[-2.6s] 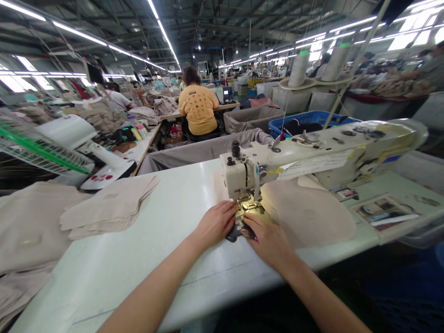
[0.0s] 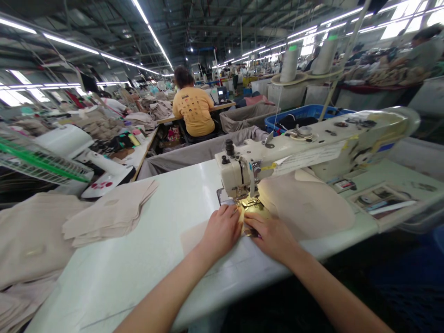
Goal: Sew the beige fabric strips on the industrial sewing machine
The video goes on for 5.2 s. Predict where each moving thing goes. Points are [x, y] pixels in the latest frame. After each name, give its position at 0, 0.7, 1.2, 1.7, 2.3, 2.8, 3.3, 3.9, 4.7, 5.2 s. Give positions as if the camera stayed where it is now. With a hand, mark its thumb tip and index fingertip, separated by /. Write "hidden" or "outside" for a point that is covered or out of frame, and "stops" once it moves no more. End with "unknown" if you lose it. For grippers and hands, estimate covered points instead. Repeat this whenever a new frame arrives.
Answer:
folded beige fabric piece: [205, 236] [208, 220] [204, 207] [204, 209] [230, 230] [224, 225] [208, 229] [207, 226] [210, 215] [206, 204]
small dark thread snips: [253, 231] [250, 226] [250, 229] [250, 230] [262, 223] [257, 238] [253, 239] [253, 237] [251, 234] [250, 225]
left hand: [241, 223]/[242, 214] [241, 226]/[243, 224] [237, 212]/[239, 210] [236, 212]/[240, 209] [213, 219]/[211, 218] [212, 224]/[214, 221] [244, 230]/[244, 213] [243, 228]/[245, 213] [243, 233]/[244, 230] [237, 215]/[241, 211]
right hand: [252, 231]/[243, 226] [250, 226]/[243, 221] [247, 229]/[242, 219] [248, 229]/[243, 220] [263, 224]/[251, 216] [267, 239]/[248, 236] [262, 236]/[246, 234] [262, 236]/[246, 234] [261, 234]/[243, 225] [255, 225]/[241, 218]

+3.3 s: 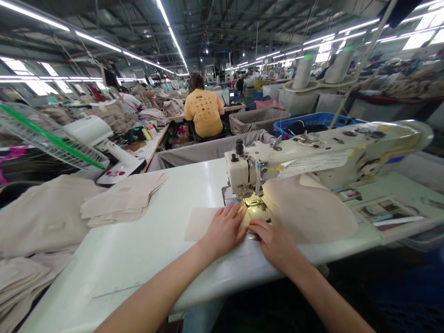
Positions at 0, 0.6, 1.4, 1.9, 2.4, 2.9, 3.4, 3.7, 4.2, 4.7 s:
folded beige fabric piece: [212, 222] [211, 219] [214, 210] [212, 198] [211, 198] [211, 196] [209, 198] [220, 247] [246, 253] [246, 250]
small dark thread snips: [254, 236] [254, 234] [252, 231] [251, 223] [253, 226] [252, 226] [250, 225] [251, 224] [254, 228] [253, 228]
left hand: [245, 226]/[247, 211] [244, 225]/[248, 210] [245, 229]/[245, 227] [240, 212]/[244, 209] [240, 212]/[244, 209] [238, 212]/[243, 205] [237, 212]/[240, 201] [229, 211]/[235, 209] [240, 218]/[246, 212] [241, 218]/[246, 210]
right hand: [263, 234]/[247, 231] [262, 235]/[247, 231] [262, 232]/[245, 222] [257, 223]/[243, 215] [260, 228]/[245, 216] [259, 228]/[244, 216] [257, 226]/[244, 217] [257, 227]/[244, 217] stops

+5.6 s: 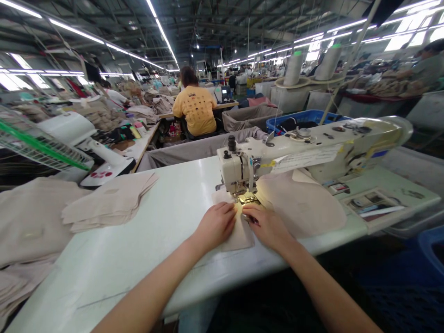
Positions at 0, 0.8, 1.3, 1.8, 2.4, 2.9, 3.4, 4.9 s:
folded beige fabric piece: [237, 225] [237, 224] [237, 224] [234, 224] [207, 146] hidden hidden hidden
beige fabric piece: [302, 203] [302, 203] [302, 203] [302, 203] [302, 203] [299, 205] [299, 204] [287, 224]
small dark thread snips: [250, 219] [255, 225] [256, 225] [254, 226] [275, 227] [295, 236] [298, 234] [287, 250]
left hand: [234, 220]/[239, 216] [232, 225]/[240, 215] [231, 225]/[239, 215] [227, 226]/[234, 217] [212, 207]/[213, 197] [213, 208]/[215, 199] [213, 208]/[213, 199] [246, 233]/[257, 216]
right hand: [252, 220]/[241, 215] [256, 225]/[249, 223] [258, 225]/[249, 222] [257, 226]/[250, 223] [272, 223]/[262, 220] [290, 236]/[290, 240] [288, 231]/[289, 237] [286, 253]/[280, 251]

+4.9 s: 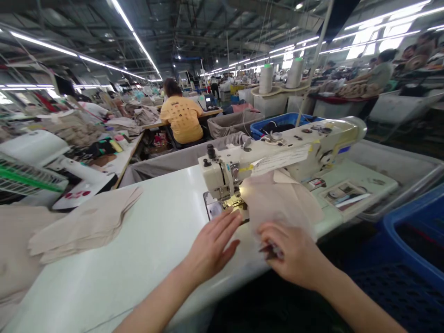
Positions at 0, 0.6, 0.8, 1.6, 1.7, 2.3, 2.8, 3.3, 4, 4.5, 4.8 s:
beige fabric piece: [271, 225] [215, 246] [210, 236] [214, 238] [215, 239] [215, 242] [214, 242] [213, 240] stops
small dark thread snips: [272, 250] [261, 268] [252, 242] [251, 235] [251, 234] [251, 236] [251, 235] [251, 234] [251, 232] stops
left hand: [233, 239]/[242, 220] [187, 271]/[203, 261] [189, 254]/[200, 252] [187, 252]/[182, 228] [188, 252]/[196, 240] [187, 253]/[195, 248] [187, 251]/[195, 247] [187, 250]/[195, 247] stops
right hand: [272, 253]/[266, 252] [256, 296]/[240, 257] [242, 242]/[236, 232] [237, 236]/[238, 235] [238, 236]/[239, 235] [237, 237]/[239, 237] [237, 237]/[239, 238] [238, 232]/[239, 231] [241, 230]/[241, 236] stops

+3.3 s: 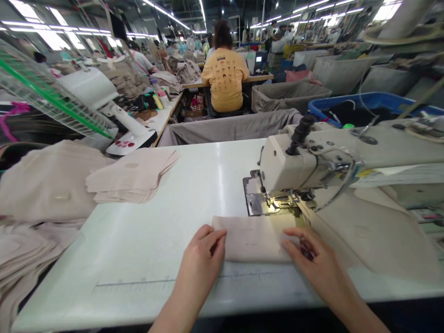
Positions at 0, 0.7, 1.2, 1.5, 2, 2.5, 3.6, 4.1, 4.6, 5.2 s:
beige fabric piece: [253, 239] [252, 238] [252, 238] [252, 237] [257, 218] [258, 209] [254, 195] [252, 178] [251, 176] [246, 176]
small dark thread snips: [306, 250] [305, 246] [303, 245] [301, 243] [282, 249] [278, 249] [279, 247] [277, 225] [280, 230] [279, 230]
left hand: [221, 237]/[229, 235] [224, 234]/[229, 234] [224, 234]/[228, 234] [223, 237]/[225, 232] [254, 204]/[246, 194] [260, 198]/[261, 186] [270, 242]/[275, 236] [265, 213]/[271, 210] [263, 213]/[271, 207] [262, 214]/[270, 205]
right hand: [287, 241]/[285, 236] [291, 239]/[287, 244] [288, 237]/[284, 241] [288, 236]/[285, 241] [277, 246]/[278, 241] [272, 244]/[273, 239] [279, 245]/[270, 229] [277, 227]/[267, 215] [280, 233]/[270, 216] [279, 231]/[270, 218]

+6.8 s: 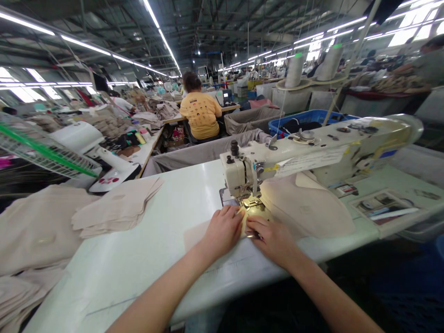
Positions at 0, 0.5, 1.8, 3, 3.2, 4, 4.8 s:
beige fabric piece: [208, 235] [208, 233] [207, 207] [207, 204] [207, 203] [225, 222] [209, 229]
small dark thread snips: [255, 234] [254, 235] [250, 226] [248, 226] [248, 225] [267, 228] [256, 243]
left hand: [240, 224]/[245, 217] [240, 223]/[244, 215] [237, 214]/[242, 208] [237, 213]/[241, 210] [237, 211]/[241, 208] [205, 216]/[200, 217] [245, 228]/[246, 218]
right hand: [253, 233]/[245, 227] [253, 233]/[244, 226] [248, 227]/[244, 217] [247, 226]/[243, 219] [248, 227]/[243, 218] [263, 228]/[251, 221] [266, 243]/[245, 232]

